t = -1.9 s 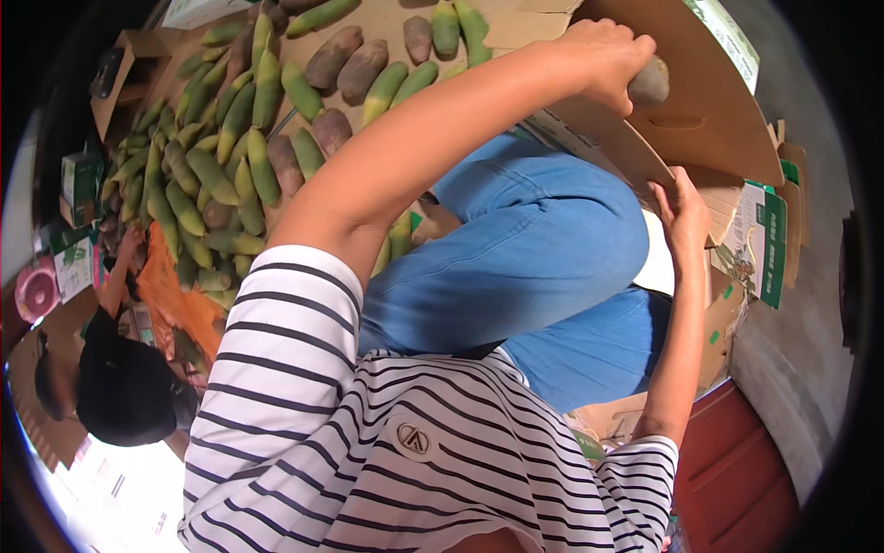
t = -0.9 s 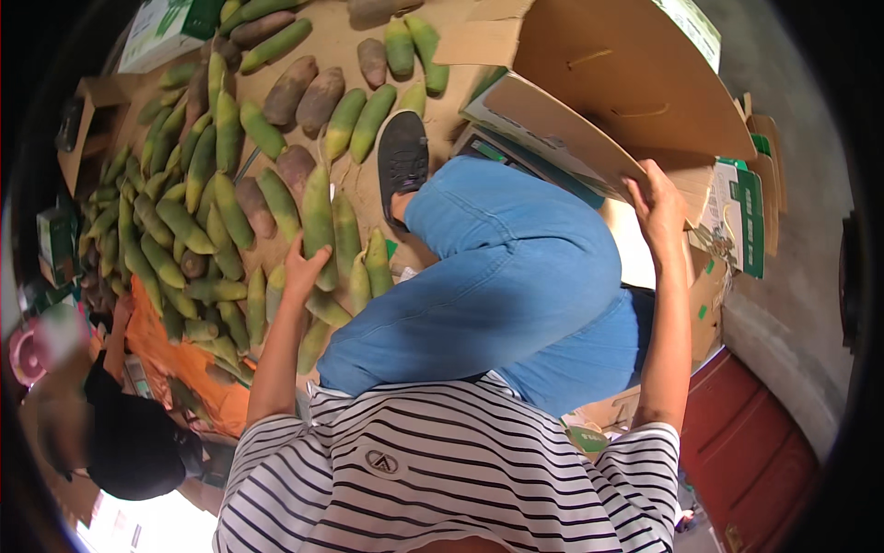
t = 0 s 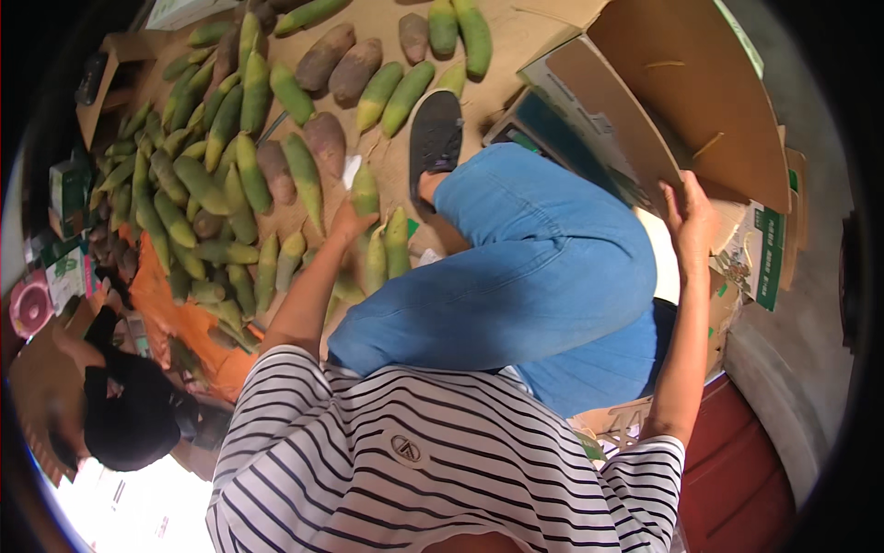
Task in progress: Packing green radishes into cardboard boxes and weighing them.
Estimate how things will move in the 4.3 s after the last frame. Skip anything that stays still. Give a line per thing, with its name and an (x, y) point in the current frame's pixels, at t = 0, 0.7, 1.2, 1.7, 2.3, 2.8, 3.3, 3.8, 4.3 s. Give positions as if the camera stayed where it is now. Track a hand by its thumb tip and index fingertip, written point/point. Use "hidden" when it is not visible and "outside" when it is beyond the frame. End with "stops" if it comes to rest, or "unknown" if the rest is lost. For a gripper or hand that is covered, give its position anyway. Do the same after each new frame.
green and white cardboard box: (656, 124) (649, 110) (643, 111) (651, 114) (649, 107) (643, 123) (657, 113) (658, 111) (639, 127)
large green radish: (670, 105) (645, 119) (645, 119) (645, 119) hidden hidden hidden hidden hidden
green radish: (365, 196) outside (592, 68) (673, 142) (673, 142) (673, 142) (673, 142) hidden hidden
slender green radish: (376, 260) (376, 260) (376, 260) (362, 216) (639, 101) (639, 101) (639, 101) hidden hidden
curved green radish: (396, 243) (396, 243) (396, 243) (396, 243) (396, 243) (396, 242) outside (648, 122) hidden
left hand: (375, 217)/(357, 206) (523, 79)/(512, 28) (384, 190)/(365, 178) (369, 221)/(353, 204) (482, 93)/(454, 72) (405, 255)/(384, 236) (411, 9)/outside (571, 63)/(578, 11) (310, 302)/(293, 290)

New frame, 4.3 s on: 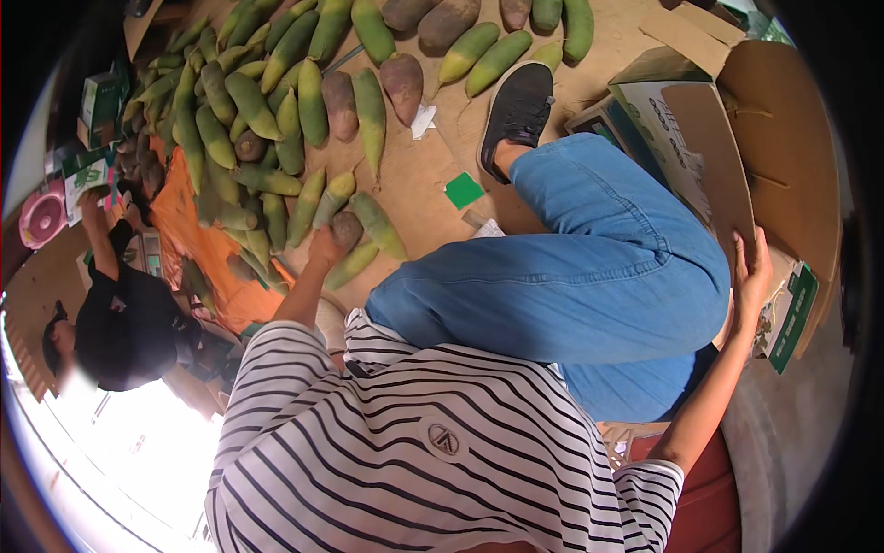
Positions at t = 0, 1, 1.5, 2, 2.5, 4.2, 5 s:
green and white cardboard box: (725, 166) (771, 199) (729, 170) (739, 175) (737, 153) (748, 149) (771, 243)
short brownish radish: (344, 231) hidden (789, 142) (747, 135) (712, 132) stops
long green radish: (352, 264) (358, 254) (361, 249) (371, 238) outside (728, 118) (728, 118)
pale-tipped green radish: (377, 225) (377, 225) (377, 225) (377, 225) (377, 225) (443, 93) (679, 166)
right hand: (740, 236)/(745, 226) (731, 229)/(740, 220) (740, 236)/(747, 224) (744, 240)/(749, 230) (732, 231)/(742, 226) (726, 223)/(739, 215) (725, 213)/(739, 202)

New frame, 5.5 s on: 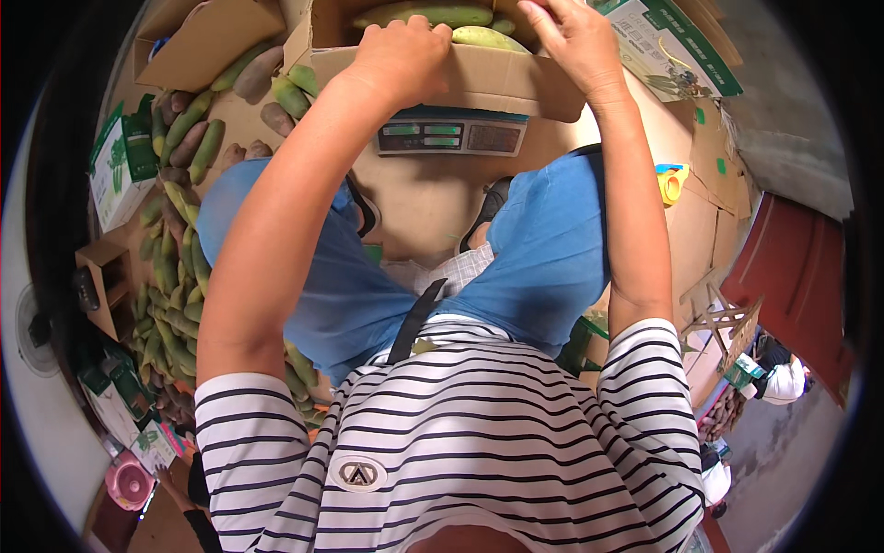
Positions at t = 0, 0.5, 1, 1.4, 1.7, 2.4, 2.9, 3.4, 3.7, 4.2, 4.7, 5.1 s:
green and white cardboard box: (442, 48) (460, 46) (460, 31) (462, 23) (461, 8) (532, 21) (667, 266) (645, 306) (648, 288) stops
left hand: (435, 84)/(436, 38) (416, 88)/(438, 33) (408, 75)/(418, 36) (413, 84)/(414, 23) (445, 91)/(482, 50) (483, 56)/(483, 52) (664, 239)/(666, 236) (521, 135)/(533, 111) (489, 140)/(488, 118) (495, 165)/(493, 142) (482, 151)/(488, 130) (449, 117)/(449, 105)
right hand: (535, 11)/(540, 7) (681, 242)/(684, 240) (590, 343)/(600, 335) (618, 211)/(623, 200) outside outside (673, 307)/(672, 324) (697, 333)/(697, 341) (655, 125)/(650, 135) outside outside (500, 56)/(490, 41)

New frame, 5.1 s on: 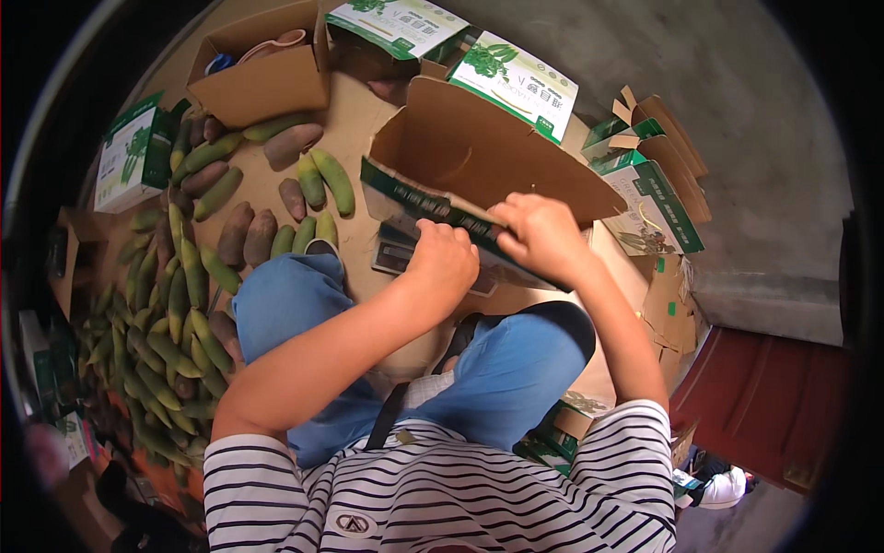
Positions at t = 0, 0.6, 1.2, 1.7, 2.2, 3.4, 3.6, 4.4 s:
green and white cardboard box: (483, 173) (459, 215) (437, 202) (388, 217) (348, 222) (371, 204) (366, 198) (483, 184)
tapered green radish: hidden hidden (227, 337) (227, 337) (259, 320) (462, 205) hidden hidden
plump purple radish: hidden hidden (236, 307) (236, 307) (236, 307) (256, 303) (258, 306) (466, 184)
left hand: (454, 268)/(456, 258) (465, 326)/(457, 301) (487, 251)/(486, 220) (276, 278)/(268, 274) (279, 316)/(280, 326) (277, 308)/(267, 318) (270, 297)/(270, 313) (303, 179)/(303, 166)
right hand: (511, 231)/(507, 215) (483, 282)/(476, 236) (497, 261)/(490, 203) (506, 268)/(492, 203) (501, 265)/(493, 205) (499, 272)/(488, 215) (496, 274)/(485, 215) (483, 274)/(484, 215)

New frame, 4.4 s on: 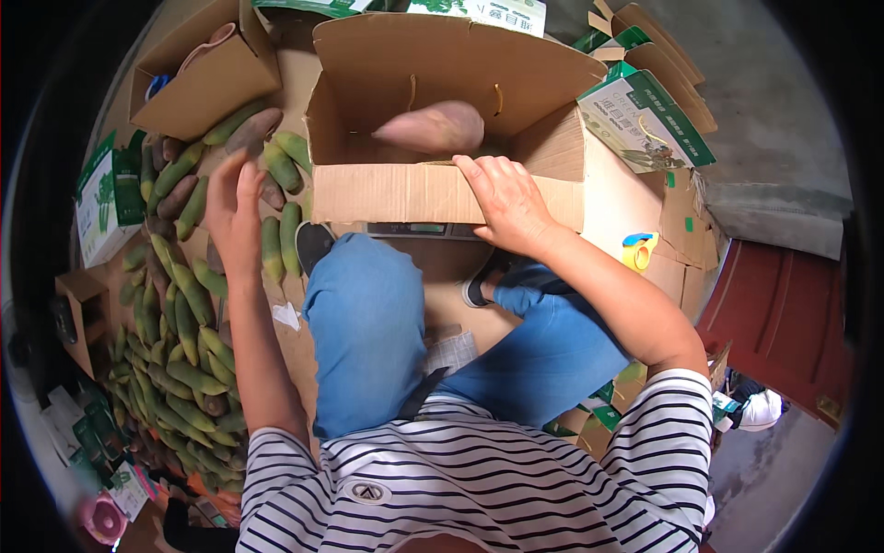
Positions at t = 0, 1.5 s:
long curved green radish: (293, 148) (209, 91)
left hand: (252, 175)/(251, 161) (207, 164)/(209, 149)
right hand: (476, 222)/(462, 158) (424, 187)/(430, 150)

